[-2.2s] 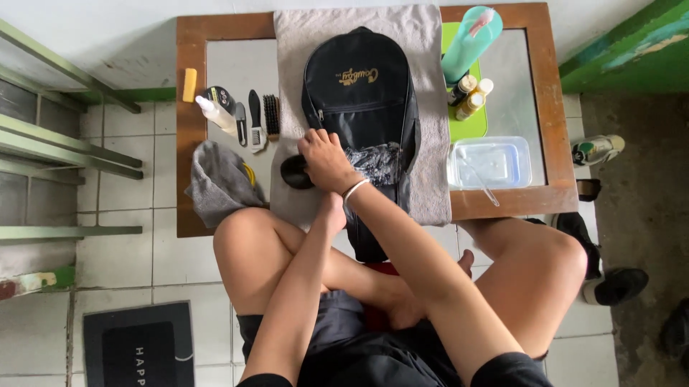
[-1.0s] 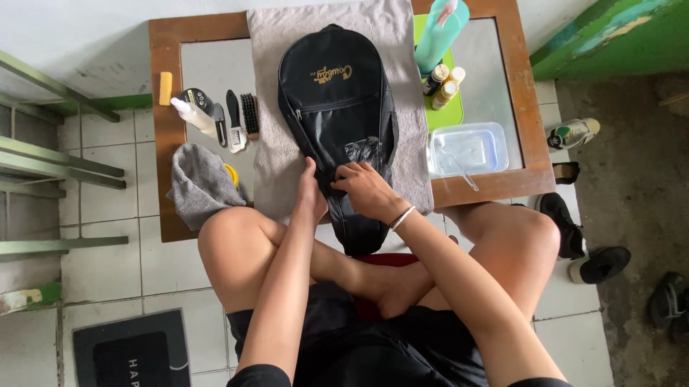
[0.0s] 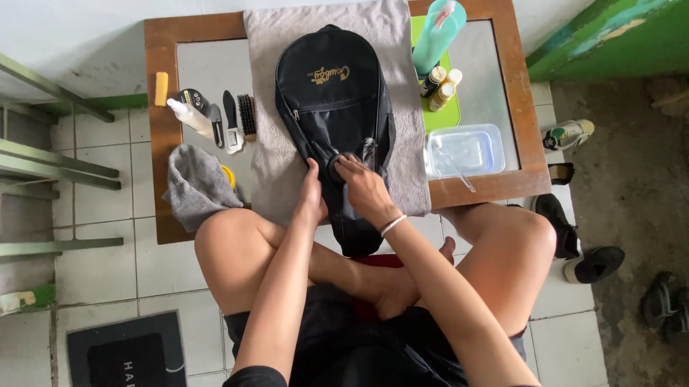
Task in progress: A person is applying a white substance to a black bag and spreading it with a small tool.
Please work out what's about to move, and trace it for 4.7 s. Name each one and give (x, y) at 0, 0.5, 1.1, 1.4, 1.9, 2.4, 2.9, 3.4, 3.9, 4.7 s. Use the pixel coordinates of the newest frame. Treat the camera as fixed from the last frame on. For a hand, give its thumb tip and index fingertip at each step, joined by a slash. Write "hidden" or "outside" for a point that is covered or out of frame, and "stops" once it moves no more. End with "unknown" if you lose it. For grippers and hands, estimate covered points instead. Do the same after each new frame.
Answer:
round black sponge pad: (343, 168) (361, 162) (364, 146) (360, 171) (393, 143) (340, 168) (412, 113) stops
clear toothbrush: (456, 170) (456, 170) (456, 170) (456, 170) (456, 170) (456, 170) (456, 170) (450, 175) (477, 159) (455, 177)
left hand: (306, 152)/(329, 170) (311, 159)/(324, 169) (308, 142)/(319, 168) (303, 148)/(315, 172) (299, 155)/(314, 170) (291, 178)/(322, 172) (309, 143)/(319, 172) (330, 161)/(330, 176) (335, 174)/(330, 173) (341, 190)/(335, 177)
right hand: (351, 174)/(334, 163) (372, 163)/(354, 156) (366, 156)/(356, 139) (364, 176)/(357, 165) (398, 142)/(395, 136) (346, 170)/(342, 160) (409, 120)/(420, 121) (445, 176)/(465, 170) (461, 175)/(464, 170) (459, 184)/(455, 181)

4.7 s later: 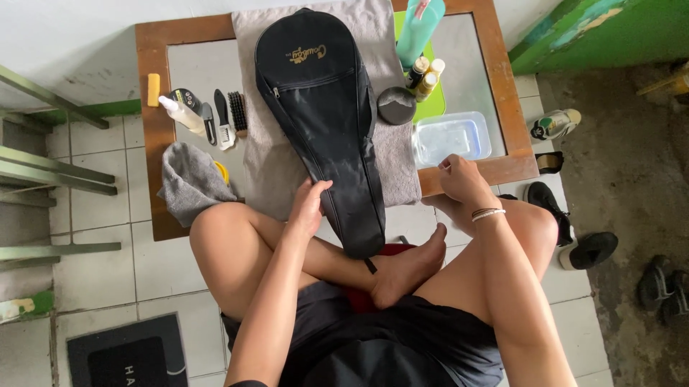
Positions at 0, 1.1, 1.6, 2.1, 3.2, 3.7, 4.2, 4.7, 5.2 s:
clear toothbrush: (441, 164) (337, 153) (337, 155) (340, 163) (341, 168) (339, 169) (341, 161) (348, 161) (350, 164)
left hand: (331, 182)/(325, 170) (302, 151)/(321, 164) (301, 150)/(322, 163) (303, 159)/(326, 163) (300, 157)/(316, 168) (303, 156)/(319, 168) (302, 149)/(314, 171) (302, 150)/(312, 171) (300, 146)/(306, 174)
right hand: (447, 173)/(443, 171) (356, 167)/(343, 156) (355, 168)/(344, 164) (355, 174)/(346, 171) (359, 176)/(348, 176) (354, 177)/(344, 176) (352, 169)/(345, 168) (361, 170)/(352, 168) (369, 173)/(358, 173)

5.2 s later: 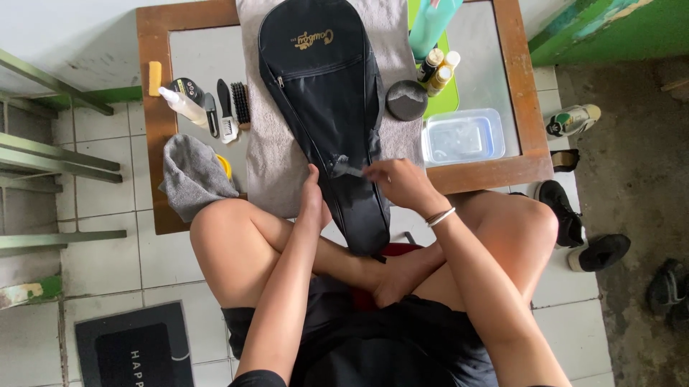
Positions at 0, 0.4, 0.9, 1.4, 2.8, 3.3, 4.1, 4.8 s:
clear toothbrush: (361, 173) (367, 166) (369, 168) (374, 173) (374, 173) (353, 182) (352, 179) (359, 187)
left hand: (307, 146)/(312, 173) (310, 142)/(311, 169) (308, 138)/(313, 164) (306, 147)/(319, 166) (324, 161)/(321, 168) (327, 163)/(324, 168) (321, 164)/(328, 178) (318, 163)/(331, 176)
right hand: (378, 175)/(367, 174) (380, 168)/(373, 165) (385, 171)/(376, 169) (388, 176)/(380, 173) (385, 177)/(377, 171) (368, 183)/(359, 178) (366, 181)/(355, 176) (371, 188)/(360, 186)

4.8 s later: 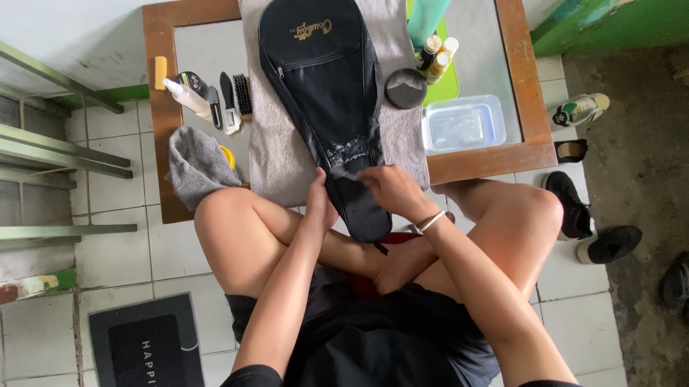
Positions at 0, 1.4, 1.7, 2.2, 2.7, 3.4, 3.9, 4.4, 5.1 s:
clear toothbrush: (357, 177) (366, 166) (367, 169) (376, 162) (374, 171) (382, 166) (381, 174) (366, 163) (350, 163)
right hand: (370, 178)/(359, 176) (382, 171)/(373, 170) (388, 171)/(376, 171) (390, 168)/(383, 165) (389, 177)/(384, 174) (392, 175)/(389, 168) (391, 180)/(387, 175) (376, 171)/(369, 168) (357, 171)/(353, 167)

